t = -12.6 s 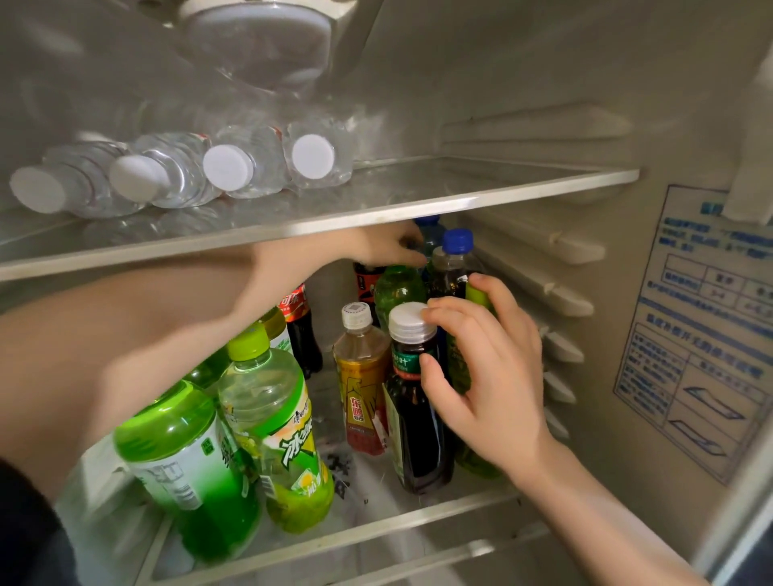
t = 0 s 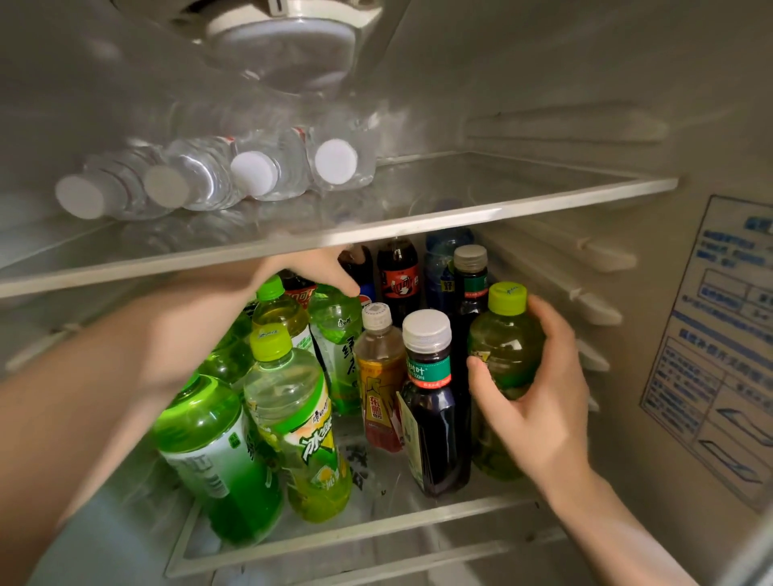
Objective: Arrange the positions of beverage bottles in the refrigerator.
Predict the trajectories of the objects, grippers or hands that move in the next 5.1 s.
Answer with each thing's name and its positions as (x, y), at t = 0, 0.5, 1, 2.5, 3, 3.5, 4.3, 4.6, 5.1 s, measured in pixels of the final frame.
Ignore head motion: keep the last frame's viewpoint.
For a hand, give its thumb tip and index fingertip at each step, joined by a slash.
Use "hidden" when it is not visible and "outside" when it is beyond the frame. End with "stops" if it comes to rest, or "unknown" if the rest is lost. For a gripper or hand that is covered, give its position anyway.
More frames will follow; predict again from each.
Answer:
green tea bottle with pale green label: hidden hidden (403, 298) hidden hidden (461, 272) (472, 270) stops
wide olive-green bottle with lime cap: (504, 377) (509, 378) (519, 376) (545, 385) (540, 382) (545, 384) (527, 386) stops
right hand: (474, 359)/(521, 295) (477, 361)/(522, 283) (487, 360)/(538, 287) (513, 371)/(581, 292) (506, 369)/(570, 293) (509, 369)/(579, 292) (493, 365)/(544, 289) stops

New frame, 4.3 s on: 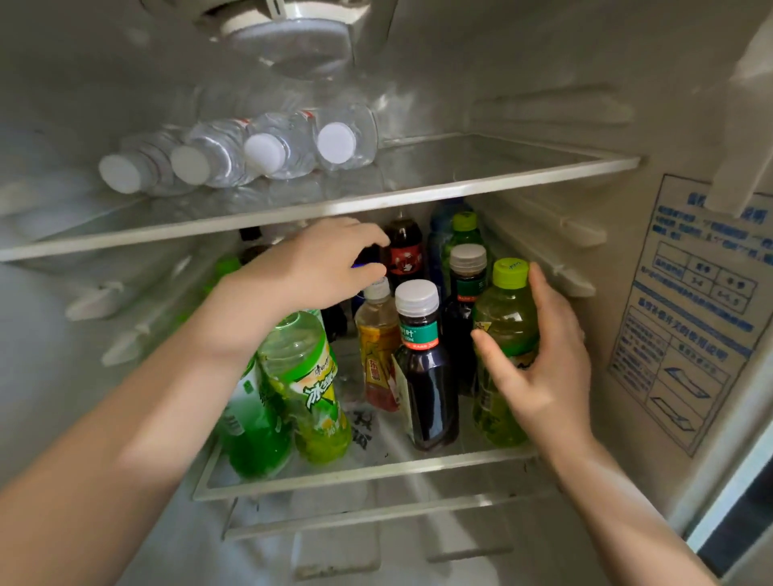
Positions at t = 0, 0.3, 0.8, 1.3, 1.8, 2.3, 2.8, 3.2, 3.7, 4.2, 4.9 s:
olive tea bottle with white label and green cap: (315, 302) (315, 302) (315, 302) (335, 319) (406, 271) (411, 272) (411, 273) (411, 271) stops
iced green tea bottle with yellow-green label: (307, 384) (307, 384) (307, 384) (307, 384) (307, 384) (307, 384) (307, 384) (307, 384) (307, 384) (307, 382) (351, 370)
wide olive-green bottle with lime cap: (506, 350) (513, 362) (525, 363) (521, 356) (516, 342) (507, 343) (504, 344) (504, 344) (505, 351) (509, 367) (503, 373)
left hand: (382, 261)/(390, 234) (336, 288)/(332, 256) (295, 251)/(289, 253) (330, 260)/(330, 249) (414, 237)/(398, 234) (424, 250)/(399, 226) (417, 254)/(414, 219) (417, 252)/(413, 219) (401, 242)/(408, 218) (303, 351)/(306, 277) (354, 337)/(362, 280)

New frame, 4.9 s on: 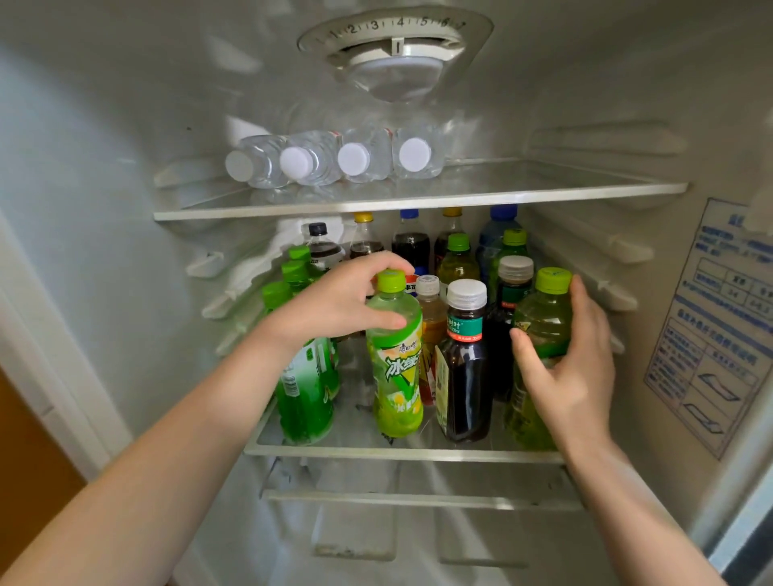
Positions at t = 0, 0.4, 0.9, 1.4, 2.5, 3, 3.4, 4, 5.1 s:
bright green bottle with white-green label: (298, 377) (298, 377) (328, 360) (369, 309) (411, 275) stops
green tea bottle with white-green label: (324, 356) (324, 356) (324, 356) (324, 356) (324, 356) (324, 356) (324, 356) (305, 332) (358, 312)
wide olive-green bottle with lime cap: (541, 354) (543, 355) (544, 352) (553, 341) stops
left hand: (405, 323)/(419, 273) (339, 299)/(330, 256) (327, 293)/(343, 275) (373, 267)/(394, 253) (409, 273)/(422, 236) (404, 272)/(419, 235) (392, 263)/(397, 226) (307, 308)/(284, 275) (375, 347)/(346, 312)
right hand: (515, 327)/(571, 273) (514, 328)/(570, 274) (516, 324)/(571, 273) (495, 294)/(511, 257) (497, 289)/(498, 297) (498, 293)/(501, 299) (498, 296)/(500, 301) (440, 300)/(445, 283) (444, 307)/(443, 287)

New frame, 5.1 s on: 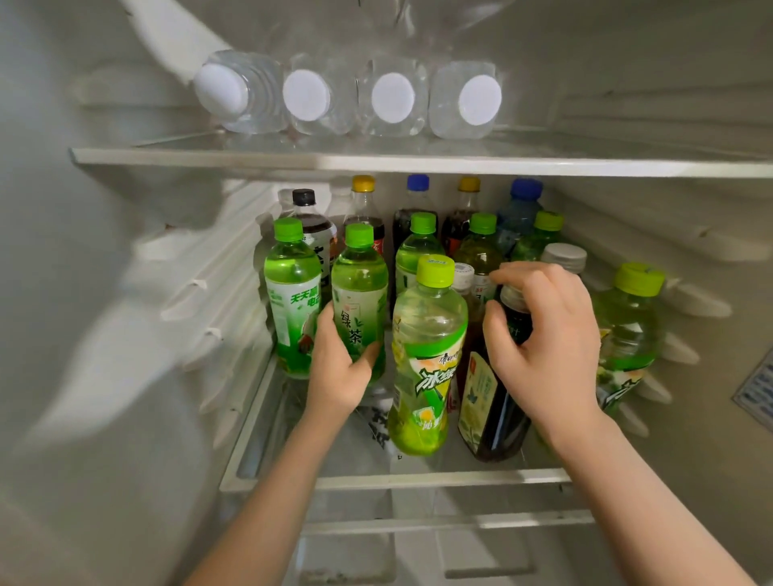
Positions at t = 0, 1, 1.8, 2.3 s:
left hand: (380, 344)/(343, 301) (383, 324)/(341, 291) (304, 338)/(269, 299) (333, 343)/(289, 319)

